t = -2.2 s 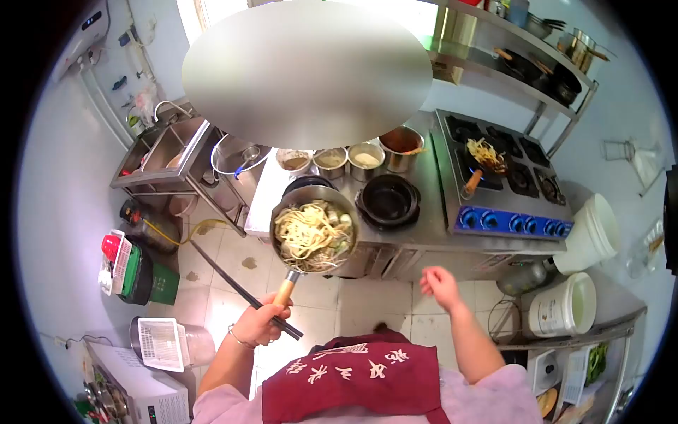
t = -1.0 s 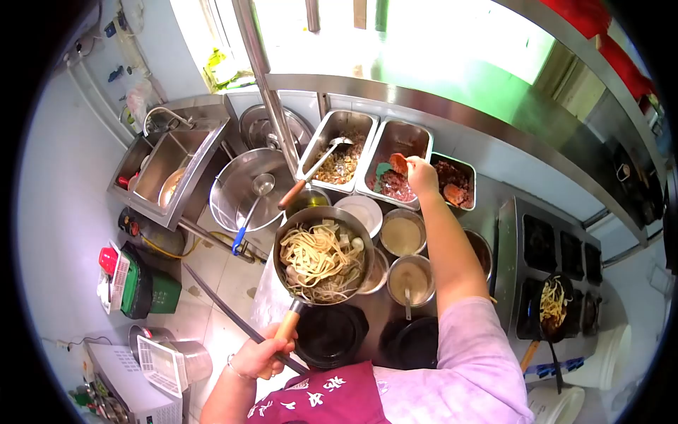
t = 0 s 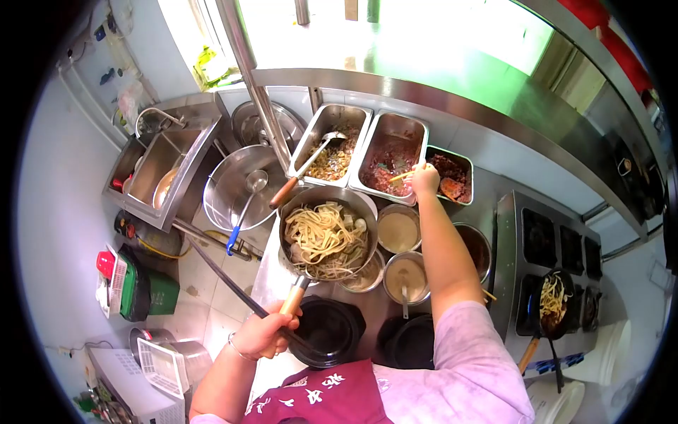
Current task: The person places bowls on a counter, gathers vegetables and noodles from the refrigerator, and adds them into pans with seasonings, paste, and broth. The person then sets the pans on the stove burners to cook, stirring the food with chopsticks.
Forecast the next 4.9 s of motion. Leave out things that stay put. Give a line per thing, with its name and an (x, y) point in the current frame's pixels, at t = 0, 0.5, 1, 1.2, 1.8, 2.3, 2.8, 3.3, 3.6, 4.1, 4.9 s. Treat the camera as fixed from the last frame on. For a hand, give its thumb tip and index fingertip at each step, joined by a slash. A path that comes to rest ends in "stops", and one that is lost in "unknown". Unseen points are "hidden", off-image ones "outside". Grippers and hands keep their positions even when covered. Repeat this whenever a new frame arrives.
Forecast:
steel saucepan with wooden handle: (327, 234) (341, 218) (362, 201) (373, 191) (380, 192) (366, 198) (325, 236) (287, 289) (297, 295) (321, 294) (345, 306)
pair of long black chopsticks: (249, 302) (267, 279) (293, 246) (298, 219) (308, 237) (296, 252) (237, 313) (200, 348) (206, 349) (222, 342) (248, 347)
wooden sauce ladle: (402, 176) (411, 181) (418, 162) (427, 142) (427, 162) (427, 146) (406, 207) stops
small seasoning spoon: (405, 301) (405, 301) (405, 301) (405, 301) (405, 301) (405, 301) (405, 301) (410, 307) (416, 304) (430, 304) (400, 355)
left hand: (289, 317)/(298, 315) (305, 292)/(314, 291) (331, 255)/(339, 262) (345, 236)/(352, 247) (346, 252)/(354, 255) (332, 263)/(343, 266) (276, 324)/(289, 319) (231, 365)/(246, 359) (238, 368)/(254, 361) (258, 364)/(272, 358) (278, 367)/(292, 364)
right hand: (422, 159)/(414, 169) (434, 165)/(424, 174) (446, 146)/(436, 155) (461, 134)/(448, 142) (458, 181)/(450, 175) (469, 146)/(452, 149) (429, 202)/(435, 196) (406, 321)/(406, 313) (433, 304)/(426, 303) (463, 312)/(451, 309) (428, 361)/(419, 355)

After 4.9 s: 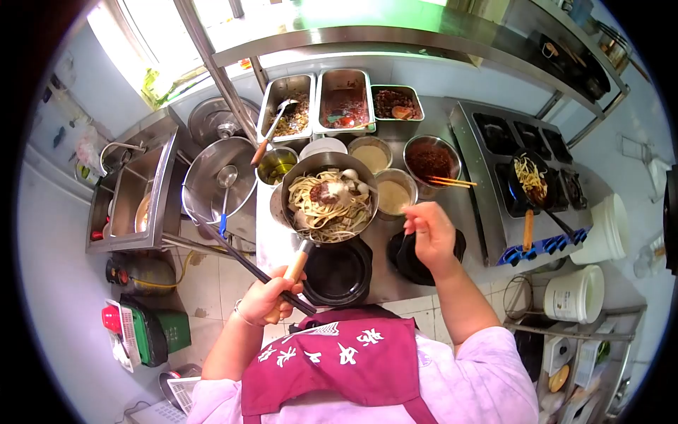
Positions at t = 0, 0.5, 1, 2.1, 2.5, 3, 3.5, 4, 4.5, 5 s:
steel saucepan with wooden handle: (329, 198) (324, 198) (326, 197) (300, 203) (290, 204) (303, 198) (296, 199) (275, 210) (257, 221) (267, 212)
pair of long black chopsticks: (257, 271) (249, 274) (250, 270) (237, 288) (233, 292) (240, 284) (236, 283) (227, 299) (218, 312) (222, 303)
small seasoning spoon: (390, 213) (396, 203) (411, 199) (372, 158) (384, 164) (394, 163) (371, 158) (344, 146) (331, 168) (343, 165)
left hand: (290, 281)/(302, 277) (287, 285)/(298, 279) (288, 282)/(300, 277) (276, 295)/(287, 288) (272, 296)/(282, 288) (279, 289)/(289, 281) (277, 287)/(287, 281) (266, 302)/(275, 293) (254, 309)/(263, 302) (257, 300)/(267, 294)
right hand: (419, 216)/(408, 210) (413, 199)/(407, 200) (446, 201)/(434, 201) (382, 158)/(380, 157) (404, 159)/(395, 160) (424, 163)/(413, 164) (416, 158)/(401, 157) (381, 147)/(369, 147) (345, 158)/(337, 161) (373, 161)/(364, 162)

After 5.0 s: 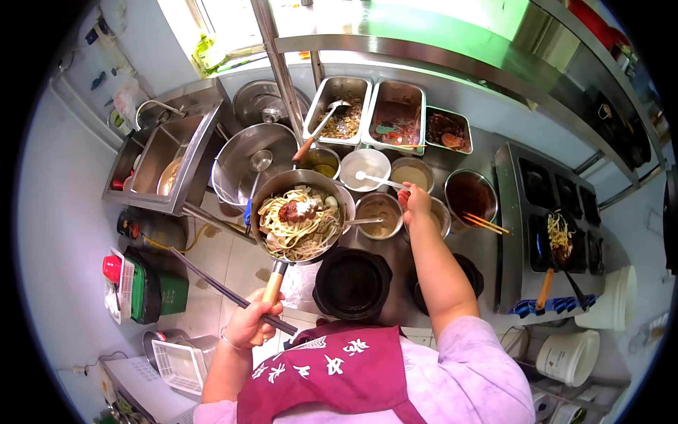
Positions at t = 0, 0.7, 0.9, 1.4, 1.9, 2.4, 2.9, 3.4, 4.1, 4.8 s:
steel saucepan with wooden handle: (299, 216) (310, 216) (284, 221) (202, 239) (181, 262) (184, 250) (191, 235) (194, 218) (201, 192) (201, 191)
pair of long black chopsticks: (232, 296) (239, 292) (222, 305) (177, 308) (156, 314) (163, 297) (169, 280) (174, 263) (189, 234) (190, 234)
small seasoning spoon: (382, 181) (407, 229) (441, 212) hidden hidden hidden hidden hidden hidden hidden
long steel ladle with blue handle: (254, 185) (254, 185) (254, 185) (254, 185) (245, 189) (252, 183) (248, 194) (238, 183) (208, 186) (210, 194)
left hand: (268, 302)/(280, 297) (276, 301)/(289, 296) (260, 311)/(272, 304) (202, 308)/(209, 303) (176, 318)/(181, 313) (179, 301)/(184, 298) (185, 284)/(190, 281) (191, 266)/(195, 264) (205, 230)/(209, 235) (206, 230)/(211, 235)
right hand: (414, 184)/(404, 183) (429, 224)/(420, 217) (472, 227)/(465, 222) (379, 230)/(380, 225) (242, 202)/(244, 212) (257, 204)/(261, 201) (246, 202)/(246, 206) (238, 201)/(239, 204) (192, 220)/(202, 224) (195, 249)/(208, 244)

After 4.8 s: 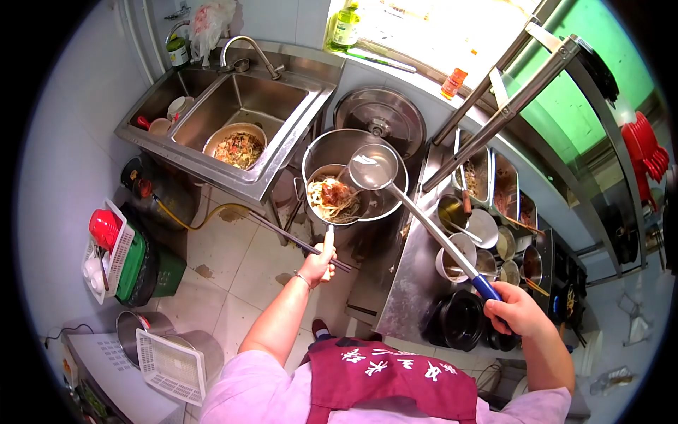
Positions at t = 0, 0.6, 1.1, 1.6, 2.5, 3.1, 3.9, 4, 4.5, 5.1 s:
steel saucepan with wooden handle: (336, 195) (335, 197) (336, 200) (338, 203) (329, 216) (316, 254) (518, 368) (531, 379) (567, 375) (582, 322)
pair of long black chopsticks: (300, 243) (298, 245) (298, 249) (299, 252) (281, 266) (254, 318) (503, 419) (518, 421) (557, 391) (581, 348)
long steel ladle with blue handle: (433, 230) (432, 230) (431, 231) (429, 232) (400, 214) (364, 206) hidden hidden hidden hidden
left hand: (334, 247)/(335, 252) (334, 252)/(334, 255) (334, 255)/(334, 260) (333, 258)/(334, 262) (318, 277)/(317, 276) (295, 335)/(298, 322) outside/(500, 423) outside (556, 405)/(555, 404) (583, 356)/(581, 355)
right hand: (488, 305)/(482, 297) (487, 310)/(483, 300) (485, 315)/(483, 300) (486, 320)/(492, 297) (431, 257)/(433, 265) (372, 242)/(373, 241) outside outside outside (542, 414)/(539, 414)

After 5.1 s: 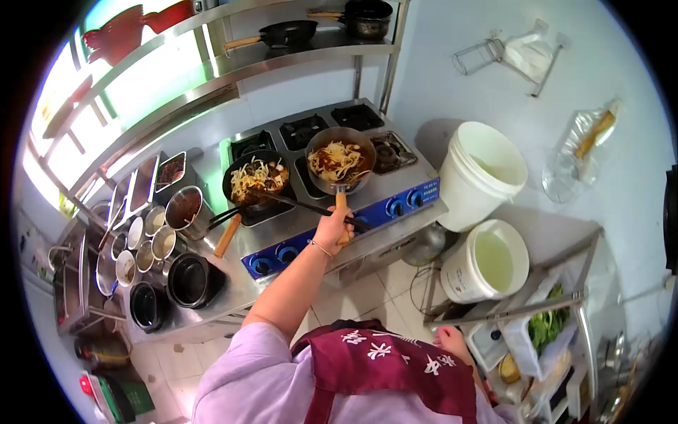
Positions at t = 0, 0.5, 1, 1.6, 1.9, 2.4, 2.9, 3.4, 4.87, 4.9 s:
steel saucepan with wooden handle: (340, 161) (327, 154) stops
pair of long black chopsticks: (315, 209) (320, 185) (306, 208) (249, 334) (230, 357) (220, 378) (204, 379) (278, 341) (354, 123) (353, 124)
left hand: (349, 210)/(349, 212) (349, 181)/(349, 184) (336, 204)/(328, 199) (287, 340)/(286, 319) (263, 360)/(261, 338) (248, 375)/(248, 357) (226, 371)/(234, 345) (254, 339)/(279, 319) (277, 318)/(281, 314) (277, 318)/(281, 314)
right hand: (440, 330)/(437, 331) (446, 279)/(443, 281) (365, 237)/(372, 236) (356, 232)/(357, 227) (356, 233)/(357, 230) (361, 235)/(362, 228) (297, 313)/(290, 306) (276, 339)/(272, 341) (359, 106)/(357, 117) (359, 105)/(357, 116)

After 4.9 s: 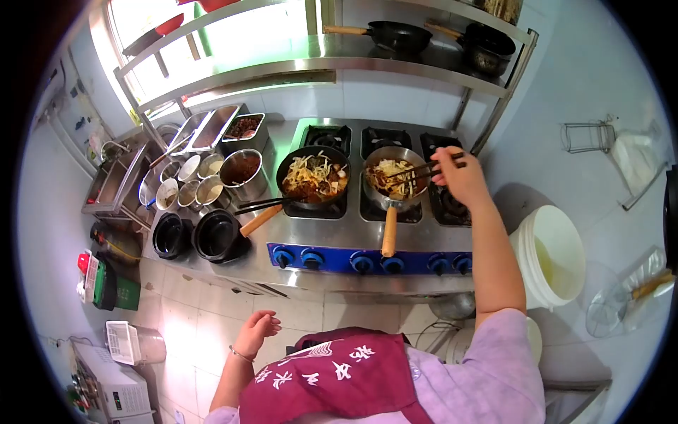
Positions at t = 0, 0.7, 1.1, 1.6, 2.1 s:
pair of long black chopsticks: (424, 171) (387, 197) (358, 208) hidden hidden
left hand: (267, 316)/(274, 314) (267, 320)/(274, 317) (231, 338)/(238, 335) (148, 362)/(153, 359) (112, 340)/(116, 339)
right hand: (440, 150)/(435, 160) (389, 205)/(390, 200) (443, 186)/(445, 173) (145, 308)/(142, 307) (96, 273)/(96, 272)

